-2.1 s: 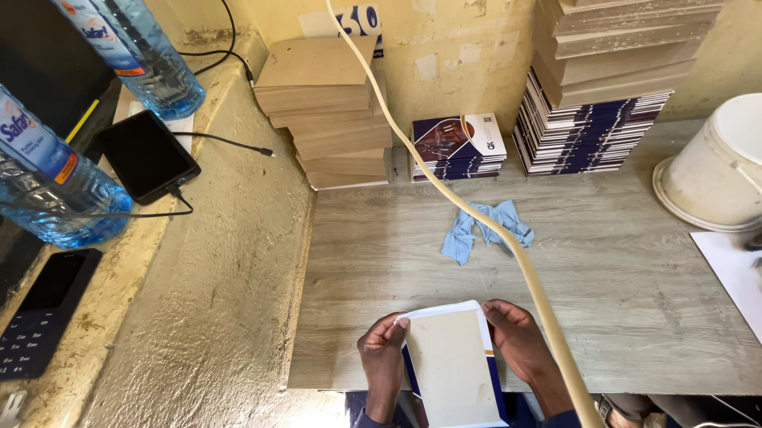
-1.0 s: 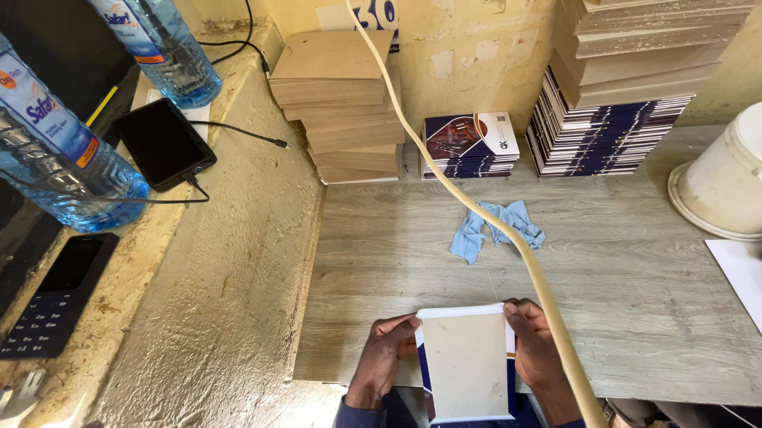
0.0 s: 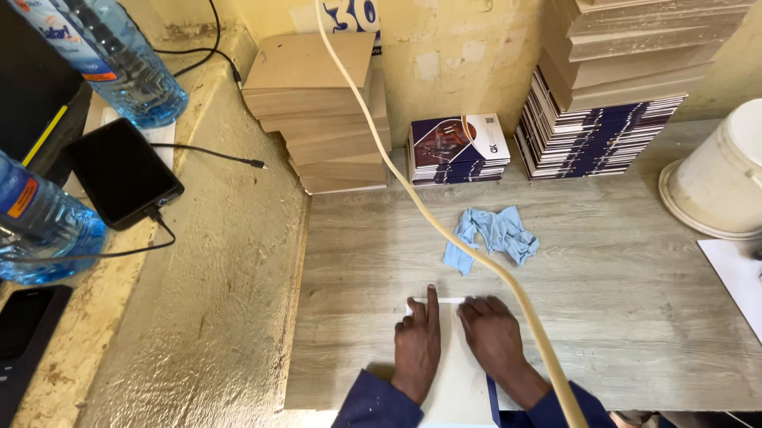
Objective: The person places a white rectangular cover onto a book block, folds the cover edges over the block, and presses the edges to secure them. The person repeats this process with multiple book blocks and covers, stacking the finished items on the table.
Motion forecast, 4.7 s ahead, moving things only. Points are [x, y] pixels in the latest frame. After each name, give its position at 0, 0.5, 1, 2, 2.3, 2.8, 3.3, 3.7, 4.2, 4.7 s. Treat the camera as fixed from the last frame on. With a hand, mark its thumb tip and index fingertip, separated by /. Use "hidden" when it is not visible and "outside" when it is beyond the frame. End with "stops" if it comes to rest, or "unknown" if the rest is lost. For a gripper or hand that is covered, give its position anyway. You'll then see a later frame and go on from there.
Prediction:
grey board with navy and white cover: [455, 366] [446, 372] [443, 381] [438, 394] [451, 386] [457, 383] [448, 388] [456, 391] stops
light blue cloth rag: [489, 235] [487, 247] [482, 265] [445, 242] stops
left hand: [427, 327]/[428, 295] [431, 347]/[431, 319] [428, 345]/[429, 320] [454, 418]/[443, 410] [449, 424]/[430, 385] [405, 350]/[413, 351] [392, 348]/[400, 352] [404, 352]/[407, 350] [401, 349]/[407, 337] [409, 353]/[418, 368]
right hand: [461, 320]/[464, 316] [431, 300]/[432, 301] [465, 327]/[464, 336] [468, 400]/[470, 364] [479, 324]/[458, 313] [480, 326]/[480, 314] [478, 330]/[468, 326] [475, 325]/[476, 337] [491, 321]/[490, 332] [489, 325]/[487, 333]

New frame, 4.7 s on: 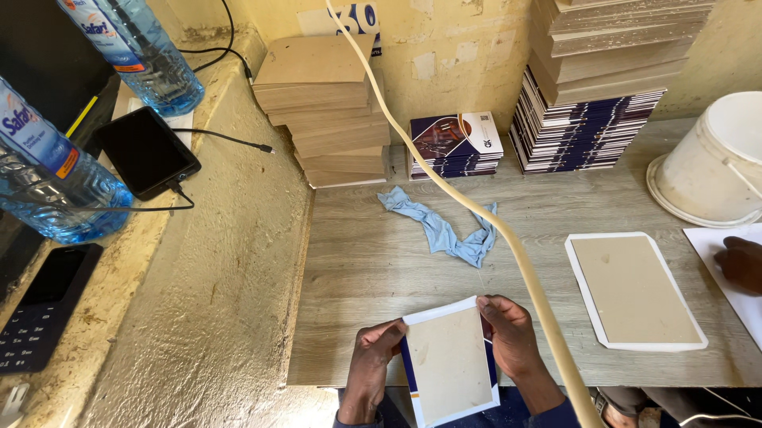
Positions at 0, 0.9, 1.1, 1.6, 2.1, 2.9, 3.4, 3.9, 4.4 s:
grey board with navy and white cover: [450, 361] [444, 344] [442, 349] [436, 348] [438, 351] [477, 359] [449, 137] stops
light blue cloth rag: [442, 232] [442, 232] [442, 232] [435, 264] [436, 261] [386, 247] stops
left hand: [406, 330]/[415, 343] [417, 305]/[418, 292] [438, 317]/[428, 294] [431, 321]/[426, 302] [432, 329]/[429, 311] [450, 343]/[448, 328] [400, 331]/[402, 328] [504, 343]/[500, 344] [636, 358]/[631, 361]
right hand: [483, 309]/[481, 317] [443, 314]/[455, 295] [459, 315]/[460, 301] [465, 304]/[468, 315] [457, 301]/[457, 308] unknown

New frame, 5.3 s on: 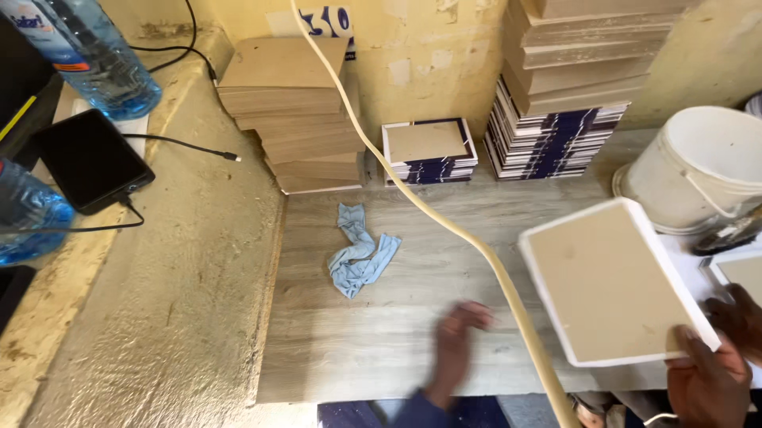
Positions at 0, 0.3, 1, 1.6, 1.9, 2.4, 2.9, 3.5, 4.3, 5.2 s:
grey board with navy and white cover: [613, 285] [458, 400] [418, 341] [413, 340] [415, 341] [415, 343] [415, 341] [416, 337] [425, 382] [417, 337]
light blue cloth rag: [358, 254] [358, 254] [358, 254] [358, 254] [358, 254] [358, 254] [369, 256] [425, 263] [372, 259] [372, 259]
left hand: [471, 318]/[492, 320] [391, 368]/[396, 347] [372, 310]/[368, 310] [394, 325]/[394, 309] [396, 332]/[398, 305] [403, 325]/[399, 303] [402, 329]/[401, 305] [402, 328]/[401, 307] [426, 411]/[414, 402] [373, 314]/[366, 310]
right hand: [683, 340]/[687, 332] [502, 374]/[516, 377] [438, 311]/[450, 299] [405, 336]/[402, 317] [408, 339]/[407, 315] [413, 349]/[438, 311] [383, 298]/[388, 302] [457, 300]/[459, 308] [437, 333]/[452, 341] [449, 304]/[455, 306]

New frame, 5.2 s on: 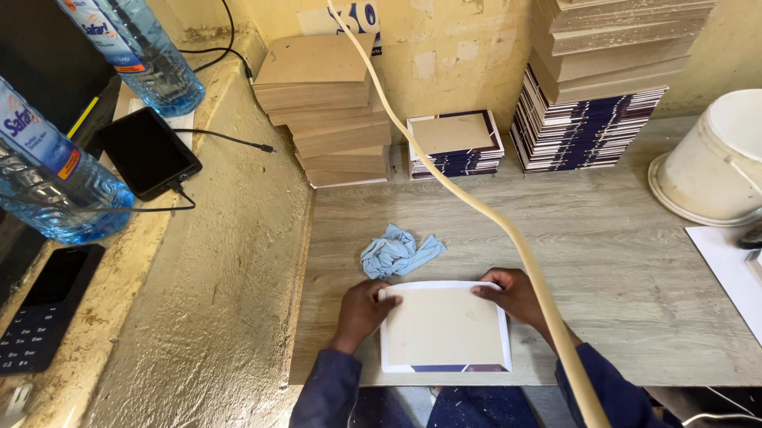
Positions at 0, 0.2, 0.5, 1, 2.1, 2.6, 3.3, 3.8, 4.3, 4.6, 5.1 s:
grey board with navy and white cover: [444, 327] [449, 322] [449, 328] [449, 327] [448, 326] [448, 329] [460, 376] [451, 367] [467, 369] [466, 367] [450, 370]
light blue cloth rag: [398, 252] [398, 252] [398, 252] [398, 252] [484, 268] [462, 270] [372, 253] stops
left hand: [400, 305]/[393, 301] [404, 302]/[396, 292] [426, 322]/[418, 299] [427, 323]/[423, 293] [430, 321]/[432, 293] [432, 321]/[431, 302] [466, 419]/[460, 407] [446, 402]/[443, 379] [418, 336]/[428, 326] [418, 337]/[425, 325] [406, 329]/[409, 324]
right hand: [476, 296]/[482, 298] [463, 303]/[476, 287] [431, 315]/[435, 298] [438, 331]/[444, 299] [490, 300]/[494, 304] [469, 293]/[470, 295] [467, 339]/[489, 347] [472, 298]/[467, 309] [482, 305]/[484, 299] [481, 307]/[483, 300] [486, 317]/[477, 308]

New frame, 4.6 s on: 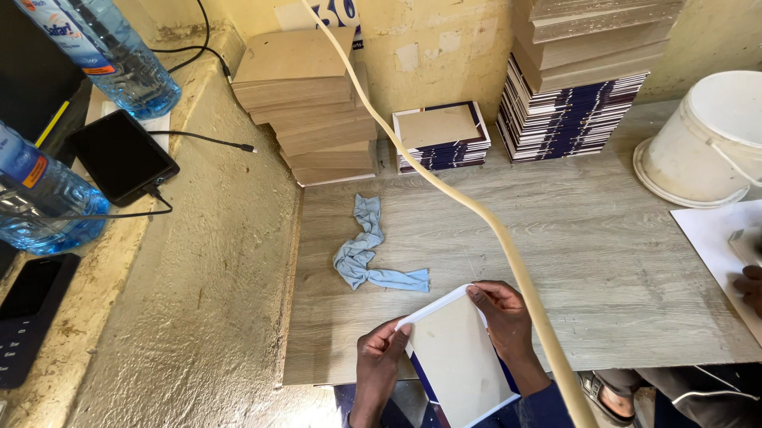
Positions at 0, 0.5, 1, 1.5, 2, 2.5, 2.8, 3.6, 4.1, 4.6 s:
grey board with navy and white cover: [460, 360] [443, 364] [453, 361] [455, 353] [439, 353] [435, 354] [434, 353] [436, 354] [442, 377] [457, 354]
light blue cloth rag: [362, 251] [362, 251] [362, 251] [362, 251] [362, 251] [362, 251] [372, 246] [386, 258] [362, 248] [362, 248]
left hand: [410, 333]/[417, 321] [398, 326]/[402, 320] [404, 330]/[405, 317] [407, 321]/[419, 311] [399, 298]/[404, 298] [424, 324]/[413, 298] [421, 327]/[414, 303] [423, 332]/[422, 313] [462, 409]/[453, 398] [448, 380]/[434, 351]
right hand: [473, 300]/[474, 293] [478, 310]/[469, 301] [486, 304]/[483, 301] [498, 304]/[492, 300] [449, 301]/[452, 293] [446, 327]/[448, 323] [429, 275]/[420, 275] [434, 310]/[434, 309] [415, 340]/[425, 327] [478, 305]/[489, 322]

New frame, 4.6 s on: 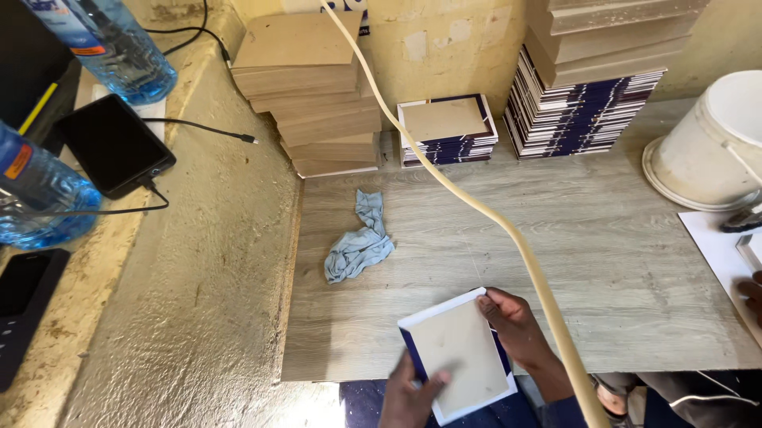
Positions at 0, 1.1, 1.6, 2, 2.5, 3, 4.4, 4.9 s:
grey board with navy and white cover: [457, 354] [446, 361] [457, 355] [460, 358] [439, 338] [437, 345] [437, 349] [476, 342]
left hand: [447, 380]/[434, 350] [412, 321]/[413, 315] [407, 317]/[409, 304] [417, 319]/[424, 325] [403, 284]/[405, 283] [433, 313]/[417, 286] [426, 324]/[420, 318] [437, 336]/[429, 311]
right hand: [480, 305]/[491, 323] [484, 307]/[485, 323] [496, 302]/[494, 318] [498, 307]/[498, 320] [447, 293]/[453, 277] [449, 319]/[449, 312] [387, 297]/[386, 291] unknown

